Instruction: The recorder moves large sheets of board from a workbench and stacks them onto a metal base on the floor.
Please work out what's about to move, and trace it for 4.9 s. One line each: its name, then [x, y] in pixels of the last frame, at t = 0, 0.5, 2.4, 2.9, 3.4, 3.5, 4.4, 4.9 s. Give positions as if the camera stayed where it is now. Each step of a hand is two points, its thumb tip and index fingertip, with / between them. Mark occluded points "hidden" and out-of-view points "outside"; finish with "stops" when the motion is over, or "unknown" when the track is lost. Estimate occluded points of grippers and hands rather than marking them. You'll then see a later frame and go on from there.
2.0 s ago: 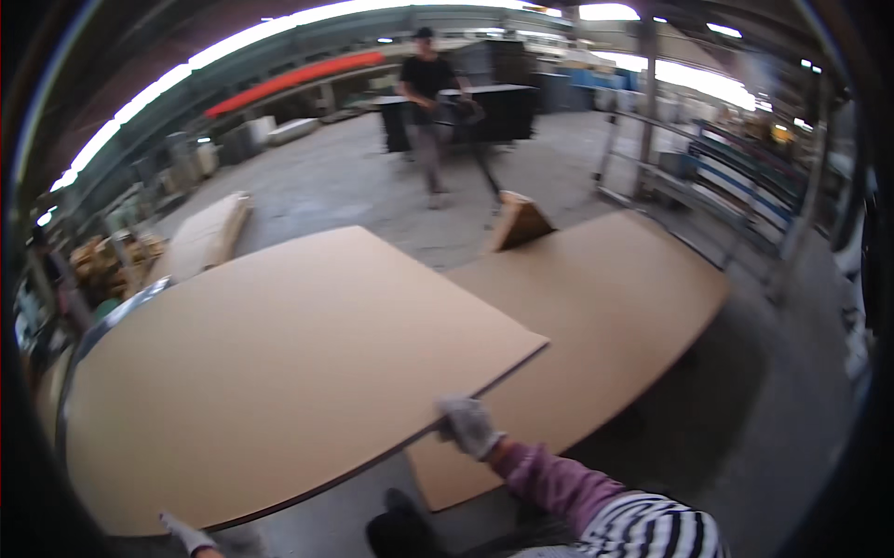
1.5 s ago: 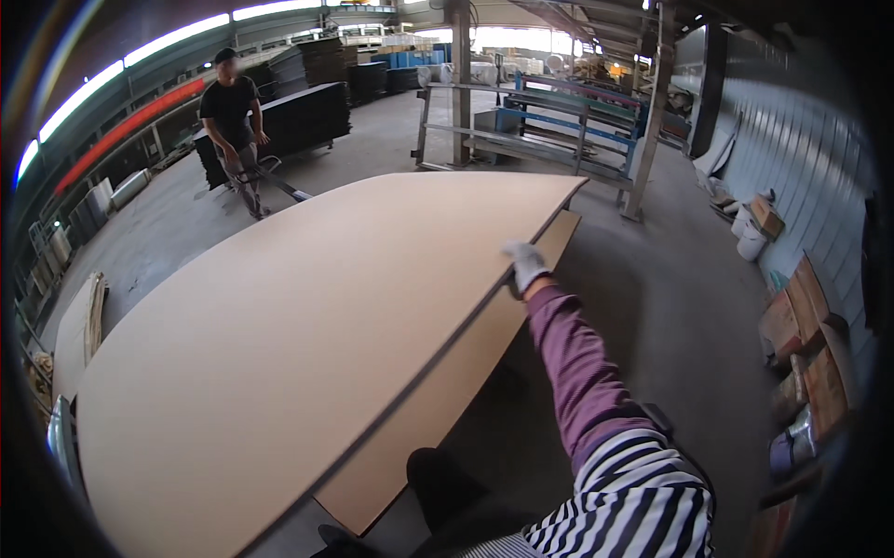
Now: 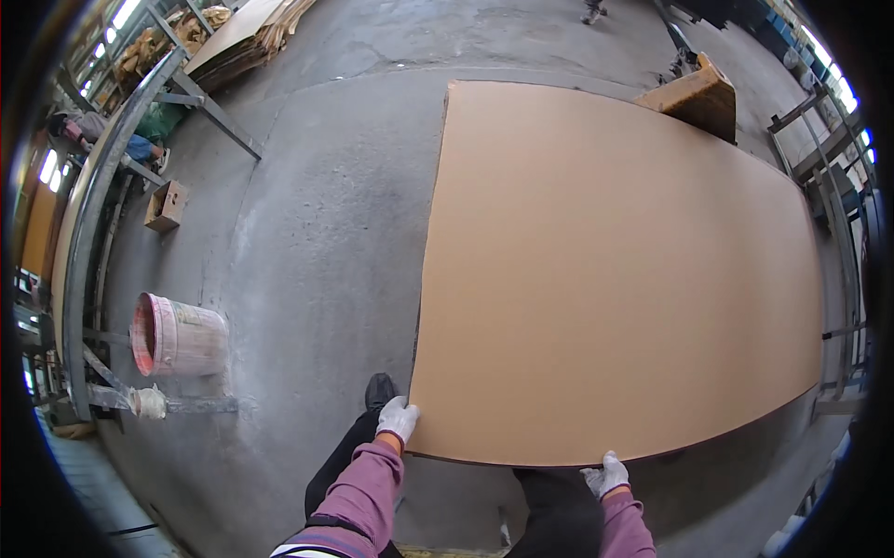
large tan board sheet: [615, 272] [629, 278] outside outside hidden hidden hidden hidden
large tan board sheet: [73, 230] hidden [128, 226] [248, 170] [758, 380] [718, 312] [650, 286] [614, 287]
left hand: [415, 406]/[411, 404] [399, 399]/[403, 394] [172, 423]/[174, 395] [88, 416]/[88, 396] unknown
right hand: [612, 450]/[604, 448] [582, 440]/[582, 436] outside [574, 552]/[565, 530] [824, 449]/[815, 446] [759, 454]/[749, 449] [631, 450]/[626, 450] [626, 454]/[617, 458]

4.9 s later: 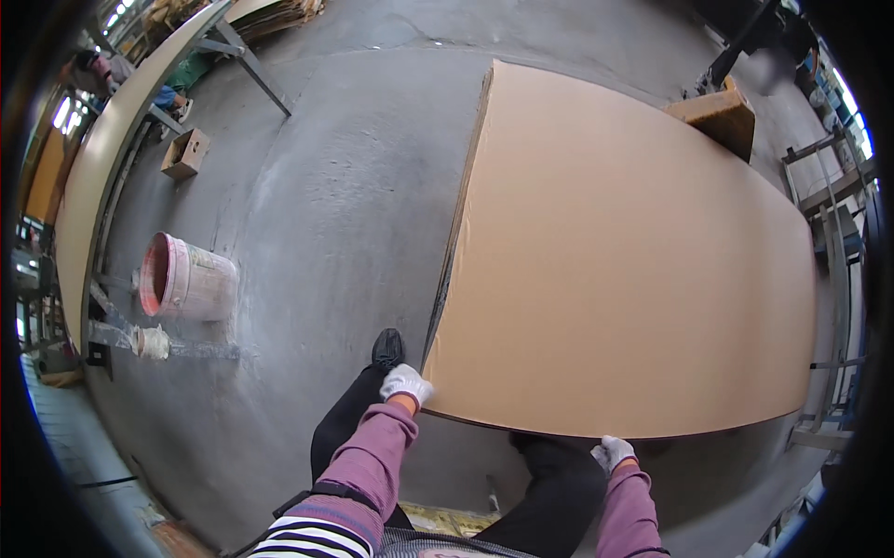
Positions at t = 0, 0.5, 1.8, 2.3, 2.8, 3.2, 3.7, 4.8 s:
large tan board sheet: [622, 258] [639, 316] [802, 406] hidden hidden hidden hidden hidden
large tan board sheet: [95, 174] [65, 218] [294, 97] [649, 219] [695, 309] [655, 266] [612, 249] [612, 249]
large tan board sheet: hidden hidden hidden hidden [73, 175] [73, 175] [73, 175] [141, 240]
left hand: [423, 381]/[412, 374] [138, 380]/[155, 384] unknown
right hand: [611, 432]/[602, 436] [622, 447]/[626, 460] [463, 350]/[427, 341] [825, 450]/[816, 445] [660, 436]/[658, 436] [614, 430]/[611, 429] [550, 379]/[551, 373] [271, 353]/[271, 342]

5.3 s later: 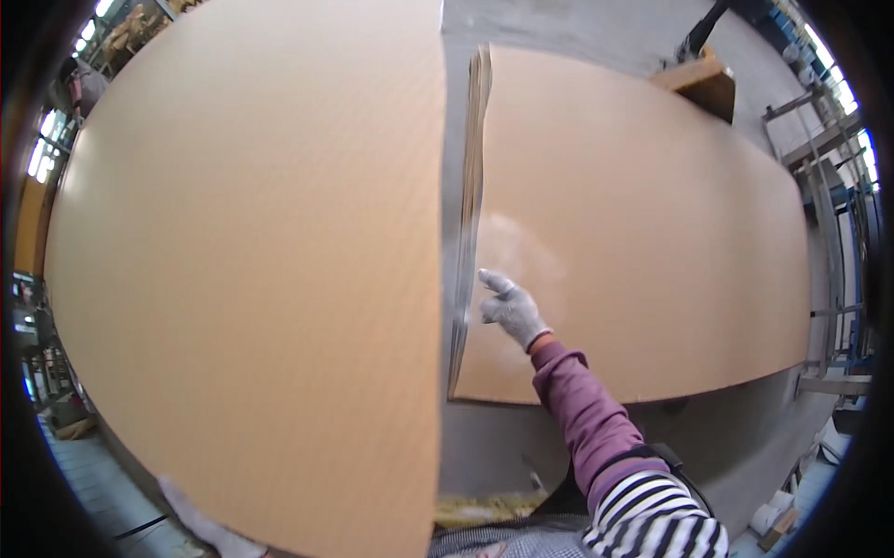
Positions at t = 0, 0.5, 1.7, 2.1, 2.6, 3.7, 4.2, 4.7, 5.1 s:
large tan board sheet: [258, 265] [401, 153] [668, 246] [585, 238] [582, 230] [631, 240] [631, 240] hidden hidden
large tan board sheet: hidden [59, 227] [59, 227] hidden hidden [95, 267] [410, 459] [778, 335] [688, 277]
left hand: [202, 512]/[181, 471] [114, 374]/[123, 332] [499, 376]/[492, 369] [488, 401]/[478, 400] [492, 398]/[481, 397] [173, 448]/[179, 423] unknown
right hand: [493, 294]/[487, 287] [699, 369]/[676, 400] [647, 398]/[644, 398] [511, 309]/[510, 279] [483, 345]/[474, 335] [641, 384]/[638, 392] [663, 456]/[627, 451] [805, 404]/[799, 397] [677, 412]/[673, 415]

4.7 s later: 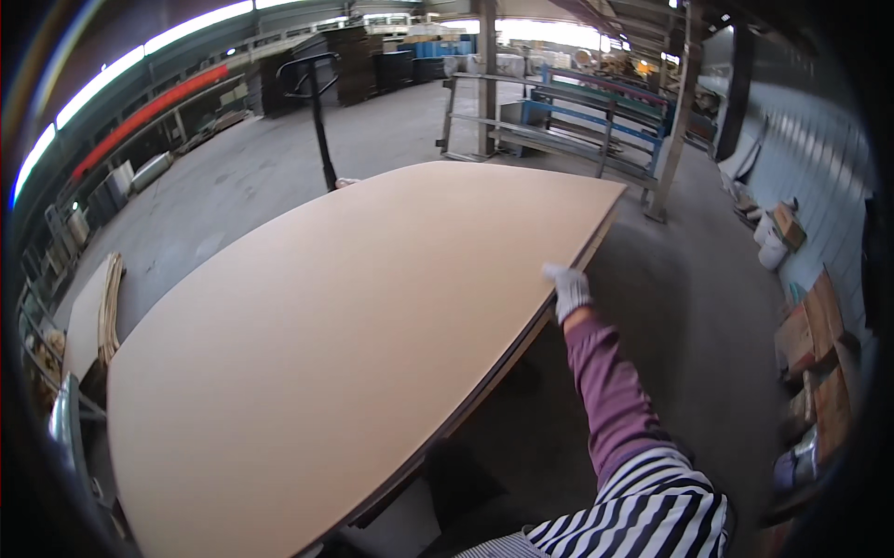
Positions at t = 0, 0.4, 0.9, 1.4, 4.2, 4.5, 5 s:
large tan board sheet: [349, 328] [368, 343] [361, 334] [358, 342] hidden hidden hidden
large tan board sheet: hidden hidden [88, 477] [88, 477] [404, 327] [371, 341] [360, 345]
left hand: outside [306, 539]/[321, 533] [341, 488]/[345, 491] [351, 514]/[352, 521] [317, 541]/[326, 535] [331, 503]/[334, 499] [352, 502]/[354, 508]
right hand: [538, 269]/[539, 271] [476, 399]/[478, 403] [520, 357]/[520, 360] [519, 382]/[521, 386] [453, 417]/[455, 417] [490, 396]/[489, 397] [495, 410]/[495, 414]

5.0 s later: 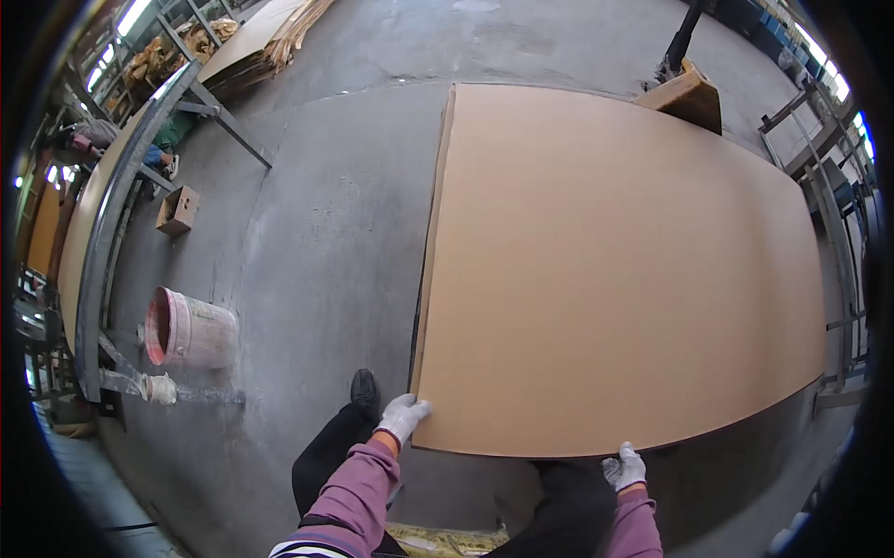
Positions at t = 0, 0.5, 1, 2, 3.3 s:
large tan board sheet: [622, 272] [626, 274] [671, 293] [538, 384] hidden
large tan board sheet: [81, 230] hidden hidden [132, 222] [709, 372]
left hand: [428, 405]/[420, 403] [376, 368]/[379, 367] [375, 375]/[369, 372] [178, 370]/[191, 362] [337, 430]/[361, 426]
right hand: [628, 443]/[623, 445] [622, 440]/[594, 453] [680, 422]/[669, 427] [325, 469]/[323, 472] [656, 466]/[655, 453]

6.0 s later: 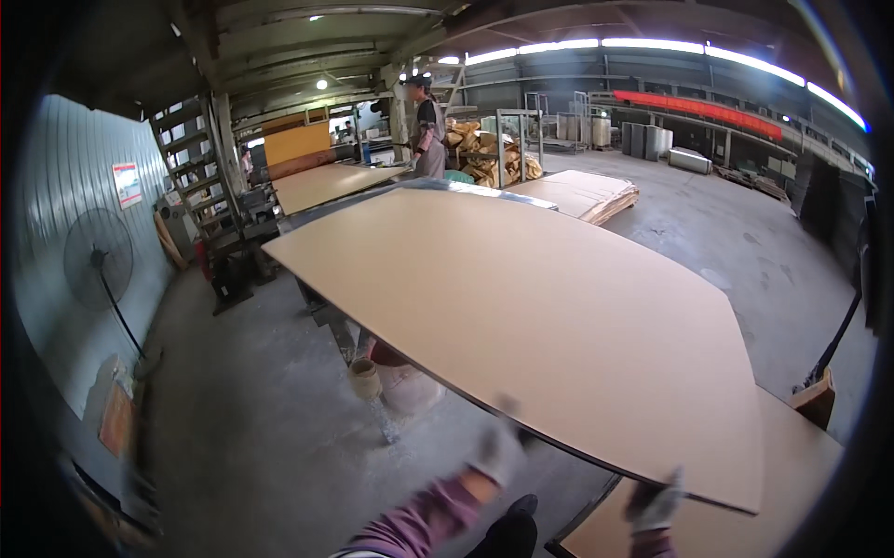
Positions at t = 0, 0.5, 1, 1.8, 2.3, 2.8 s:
large tan board sheet: [531, 314] [731, 431] [753, 512] [726, 485] [713, 482] [703, 486]
left hand: [510, 411]/[515, 399] [367, 329]/[377, 330] [542, 529]/[543, 529] [564, 536]/[560, 535] [581, 529]/[573, 528] [528, 537]/[528, 539]

